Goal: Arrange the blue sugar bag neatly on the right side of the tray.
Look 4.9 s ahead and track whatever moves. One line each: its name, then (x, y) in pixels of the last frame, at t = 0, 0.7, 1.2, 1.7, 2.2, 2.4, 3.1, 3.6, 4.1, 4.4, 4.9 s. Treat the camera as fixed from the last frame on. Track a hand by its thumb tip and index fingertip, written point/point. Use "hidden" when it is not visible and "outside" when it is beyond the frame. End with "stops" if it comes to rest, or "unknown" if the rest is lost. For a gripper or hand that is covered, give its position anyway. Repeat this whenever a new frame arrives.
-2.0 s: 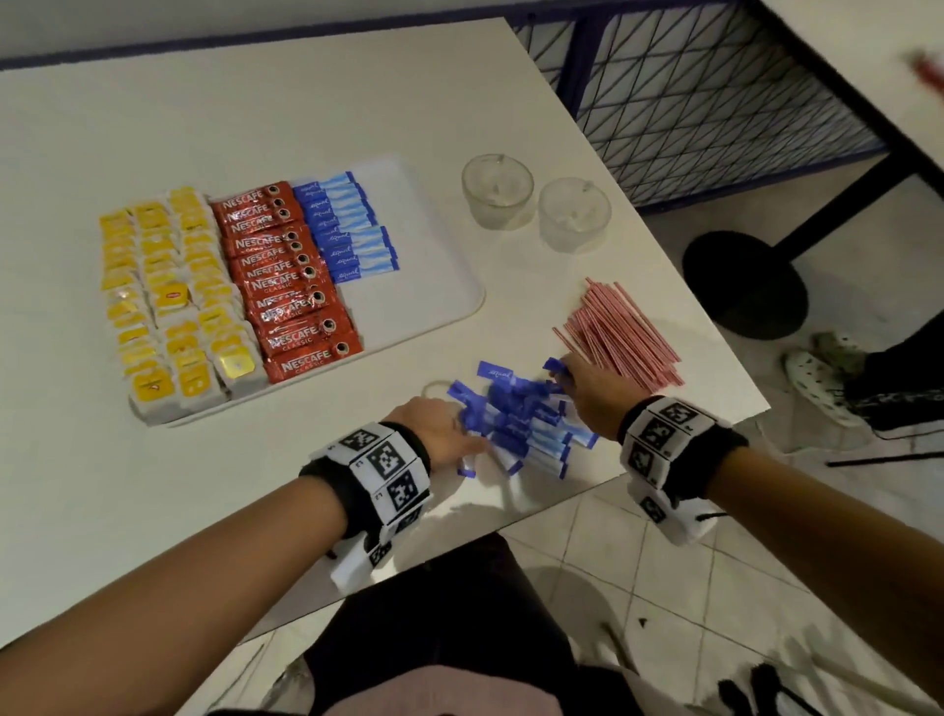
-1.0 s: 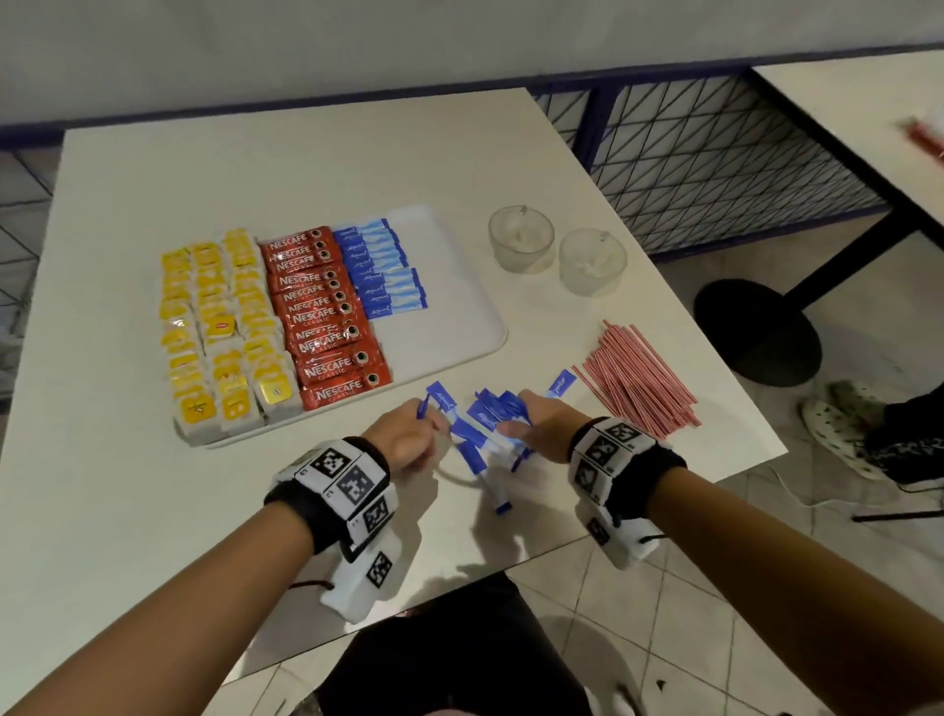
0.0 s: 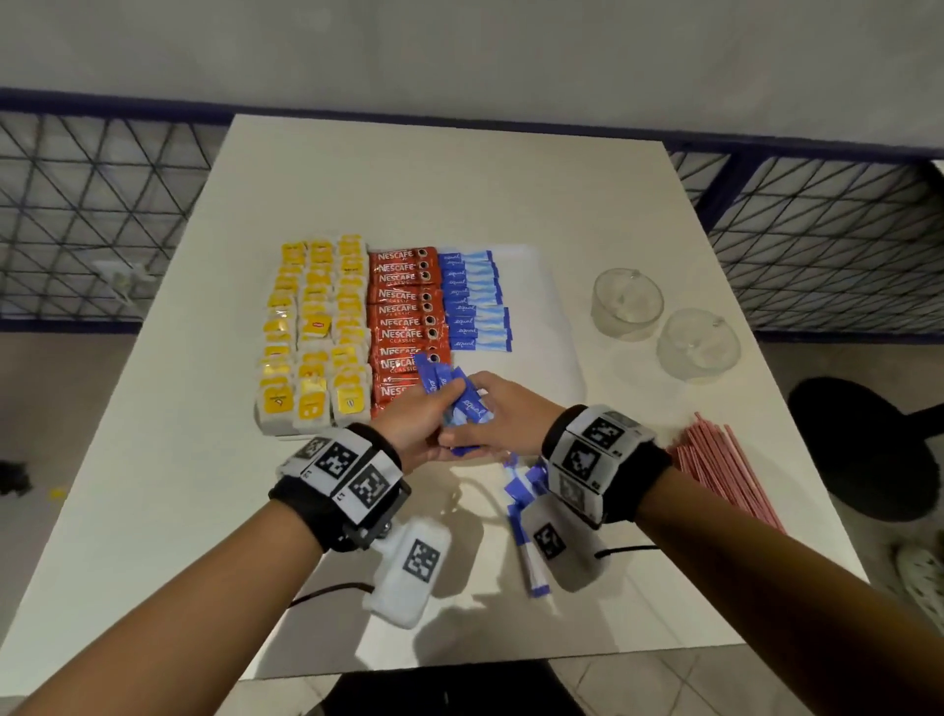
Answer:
bunch of blue sugar sachets: (451, 394) (404, 341) (417, 334) (413, 329) (411, 331) (413, 333) (414, 339) (410, 343) (433, 341) (432, 340) (423, 345)
blue sugar sachet: hidden (449, 370) (459, 362) (492, 356) (481, 355) (481, 356) (474, 357) (472, 354) (476, 353) stops
blue sugar sachet: hidden hidden hidden hidden hidden hidden hidden hidden (460, 333) (477, 350) (480, 367)
left hand: (464, 381)/(481, 393) (437, 322)/(428, 355) (460, 345)/(457, 353) (432, 320)/(448, 333) (431, 326)/(446, 339) (435, 330)/(450, 341) (437, 336)/(446, 346) (433, 340)/(442, 349) (467, 344)/(454, 366) (471, 335)/(465, 356) (451, 360)/(435, 369)
right hand: (439, 432)/(452, 394) (418, 333)/(426, 369) (466, 348)/(477, 343) (511, 356)/(514, 357) (494, 350)/(519, 342) (494, 353)/(517, 342) (476, 360)/(479, 347) (475, 357)/(473, 347) (452, 368)/(467, 368) (480, 366)/(490, 361) (498, 380)/(494, 368)

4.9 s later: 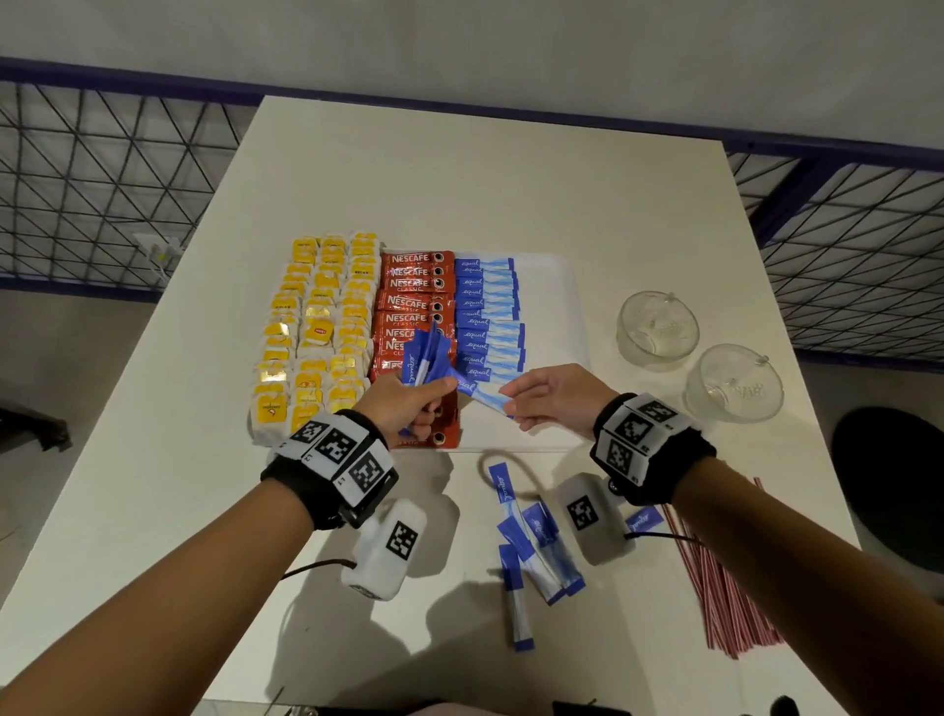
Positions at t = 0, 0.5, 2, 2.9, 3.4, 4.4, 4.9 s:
bunch of blue sugar sachets: (425, 366) (420, 370) (425, 377) (445, 384) (450, 356) (465, 375) (490, 380)
blue sugar sachet: (484, 394) (496, 396) (496, 389) hidden hidden (503, 390) hidden
blue sugar sachet: hidden hidden hidden (509, 391) (485, 356) (505, 405) (508, 401)
left hand: (454, 383)/(435, 394) (448, 386)/(437, 391) (450, 392)/(444, 397) (463, 399)/(478, 397) (484, 359)/(476, 388) (475, 390)/(465, 384) (479, 396)/(469, 386)
right hand: (502, 411)/(499, 398) (526, 397)/(531, 393) (530, 373)/(531, 378) (530, 368)/(537, 366) (492, 343)/(498, 360) (530, 412)/(530, 401) (525, 403)/(532, 395)

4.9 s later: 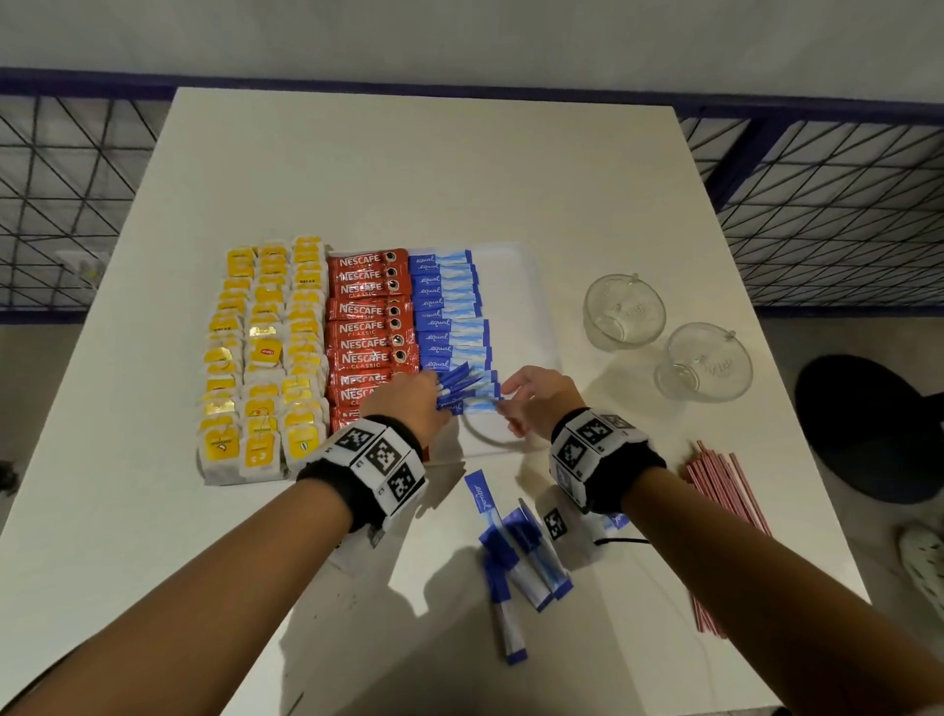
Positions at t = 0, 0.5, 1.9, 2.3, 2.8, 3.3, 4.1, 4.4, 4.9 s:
bunch of blue sugar sachets: (457, 384) (457, 390) (433, 363) (394, 371) (443, 398) (455, 402) (402, 394) (427, 375) (391, 357)
blue sugar sachet: hidden hidden (458, 386) (459, 400) (478, 422) (483, 423) (473, 425) (473, 425) hidden
blue sugar sachet: hidden hidden hidden hidden hidden hidden (470, 396) (464, 387) (425, 371)
left hand: (446, 403)/(436, 392) (485, 411)/(459, 429) (459, 372)/(454, 389) (425, 384)/(408, 402) (446, 416)/(430, 405) (459, 419)/(440, 412) (420, 390)/(431, 424) (454, 399)/(449, 381) (421, 351)/(441, 366)
right hand: (496, 405)/(502, 395) (469, 398)/(469, 374) (456, 393)/(463, 385) (482, 418)/(479, 408) (498, 431)/(502, 423) (498, 417)/(515, 404) (500, 388)/(498, 374) (487, 371)/(482, 354) (423, 384)/(417, 397)

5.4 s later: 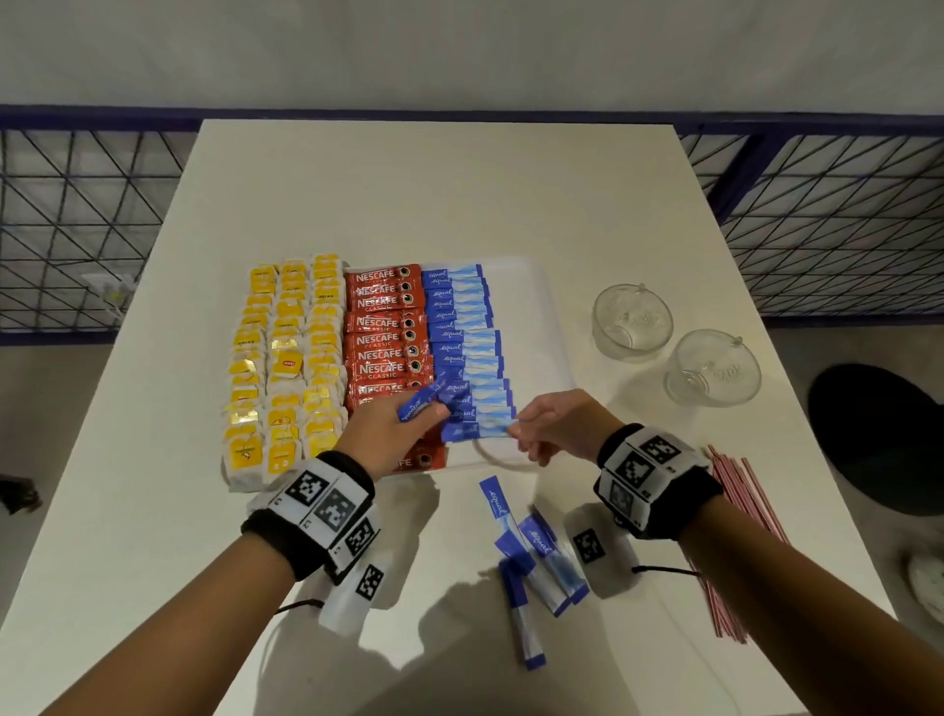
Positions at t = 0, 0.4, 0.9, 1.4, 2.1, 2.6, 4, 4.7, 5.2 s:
bunch of blue sugar sachets: (425, 397) (457, 418) (461, 426) (476, 420) (410, 370) (465, 414) hidden hidden hidden
blue sugar sachet: hidden hidden hidden hidden (461, 391) (493, 433) (486, 451) stops
blue sugar sachet: hidden hidden hidden hidden hidden hidden (469, 419) (453, 382) (444, 311)
left hand: (441, 399)/(439, 421) (462, 438)/(455, 435) (460, 435)/(451, 426) (489, 424)/(480, 441) (457, 372)/(443, 397) (492, 428)/(485, 430) (496, 428)/(484, 445) (431, 381)/(434, 384) (442, 314)/(447, 300)
right hand: (510, 430)/(518, 435) (514, 442)/(529, 455) (515, 440)/(540, 448) (489, 413)/(488, 402) (479, 423)/(491, 426) (512, 410)/(516, 415) (472, 416)/(469, 411) (479, 390)/(482, 385) (435, 316)/(448, 321)

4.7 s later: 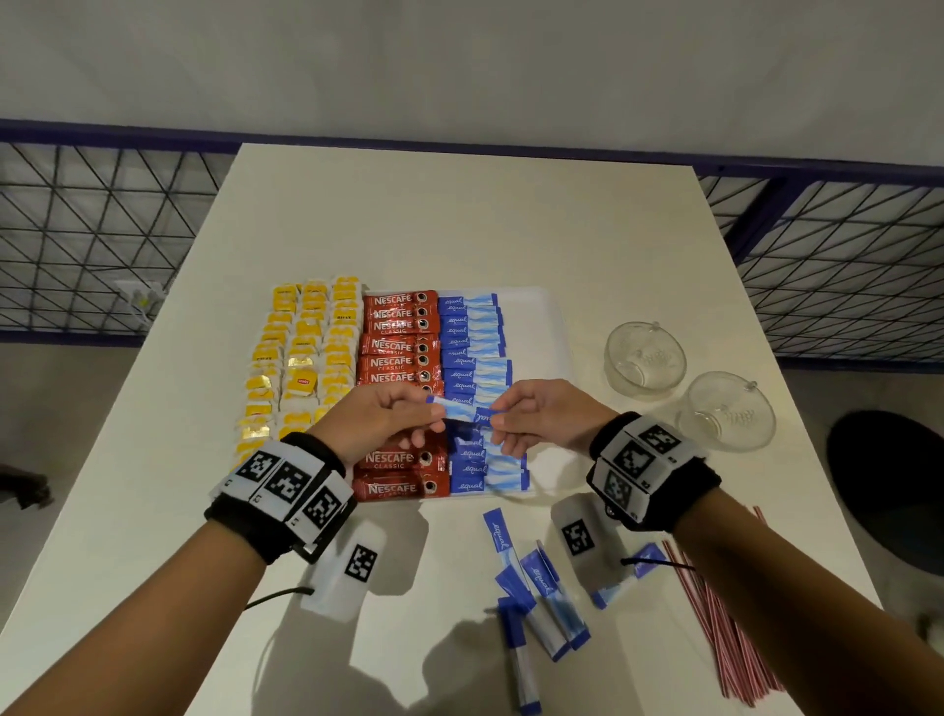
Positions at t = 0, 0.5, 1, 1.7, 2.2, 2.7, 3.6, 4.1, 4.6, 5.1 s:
small bunch of blue sugar sachets: (534, 604) (534, 604) (534, 604) (534, 604) (531, 606) (528, 591) (535, 563) (589, 500) (434, 404) (399, 384)
blue sugar sachet: (628, 576) (628, 576) (628, 576) (628, 576) (628, 576) (606, 567) hidden hidden hidden hidden
blue sugar sachet: (462, 410) (458, 340) (474, 308) (470, 311) hidden hidden hidden hidden hidden hidden
left hand: (441, 409)/(443, 412) (456, 343)/(461, 329) (396, 357)/(405, 345) (388, 381)/(400, 374) (507, 570)/(516, 531) (532, 623)/(495, 584) (497, 553)/(518, 526) (514, 519)/(501, 523) (451, 395)/(453, 413) (404, 360)/(413, 383)
right hand: (488, 420)/(490, 415) (448, 345)/(461, 350) (495, 302)/(507, 294) (496, 305)/(506, 306) (592, 474)/(595, 481) (600, 563)/(624, 596) (535, 585)/(555, 569) (566, 513)/(570, 516) (407, 435)/(432, 374) (427, 408)/(428, 394)

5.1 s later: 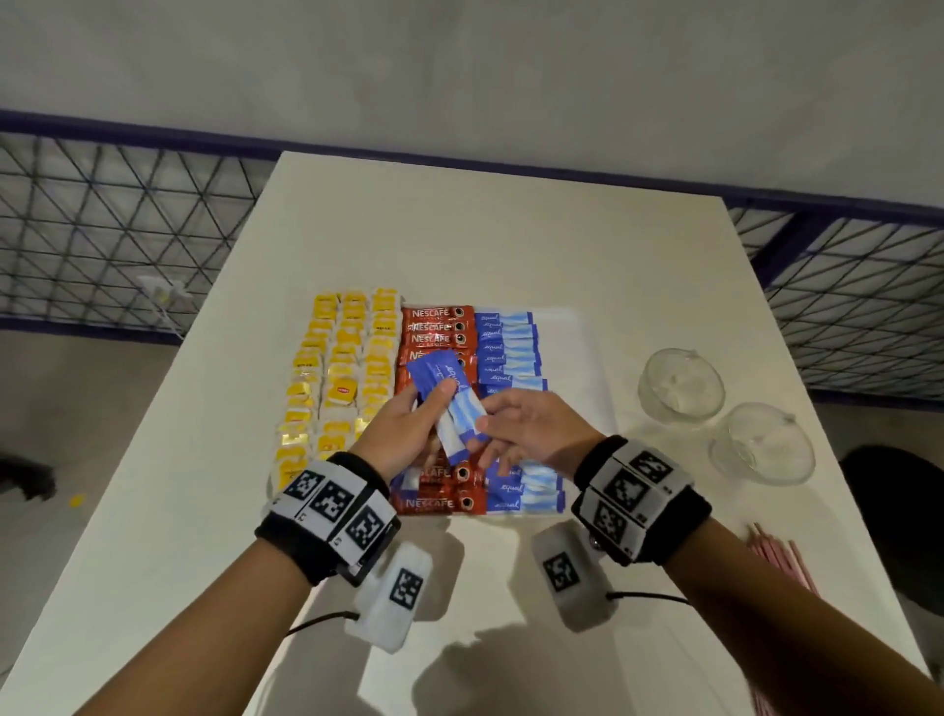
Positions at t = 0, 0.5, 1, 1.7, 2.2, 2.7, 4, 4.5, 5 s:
small bunch of blue sugar sachets: (441, 399) (423, 386) (423, 383) (456, 396) (453, 387) (429, 408) (424, 405) (453, 424) (444, 424)
blue sugar sachet: (466, 407) (512, 340) (508, 342) hidden hidden hidden hidden hidden hidden
blue sugar sachet: hidden hidden hidden (491, 407) (477, 375) (508, 361) (511, 350) hidden hidden
blue sugar sachet: hidden hidden hidden hidden hidden hidden hidden (468, 429) (503, 409)
left hand: (454, 375)/(459, 399) (432, 357)/(442, 375) (440, 351)/(437, 359) (494, 388)/(480, 408) (487, 386)/(458, 416) (471, 385)/(448, 413) (449, 376)/(454, 408) (482, 386)/(491, 420) (476, 385)/(466, 415)
right hand: (474, 425)/(473, 410) (534, 342)/(539, 344) (527, 339)/(546, 338) (495, 372)/(504, 380) (466, 396)/(468, 378) (533, 371)/(536, 375) (535, 345)/(561, 363) (470, 435)/(479, 433) (517, 416)/(515, 411)

